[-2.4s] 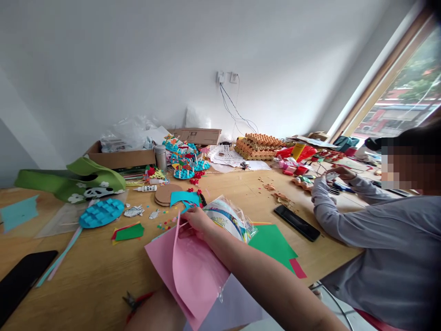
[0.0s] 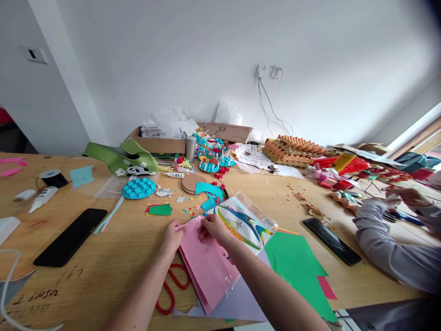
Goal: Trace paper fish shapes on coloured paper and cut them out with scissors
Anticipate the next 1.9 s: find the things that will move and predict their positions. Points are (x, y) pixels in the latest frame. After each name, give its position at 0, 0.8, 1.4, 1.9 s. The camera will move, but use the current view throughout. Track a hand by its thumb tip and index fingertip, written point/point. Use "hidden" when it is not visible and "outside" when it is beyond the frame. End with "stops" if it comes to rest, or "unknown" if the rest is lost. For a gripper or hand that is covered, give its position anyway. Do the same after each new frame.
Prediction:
right hand: (201, 224)/(202, 224) (203, 222)/(204, 223) (204, 215)/(206, 223) (206, 218)/(207, 224)

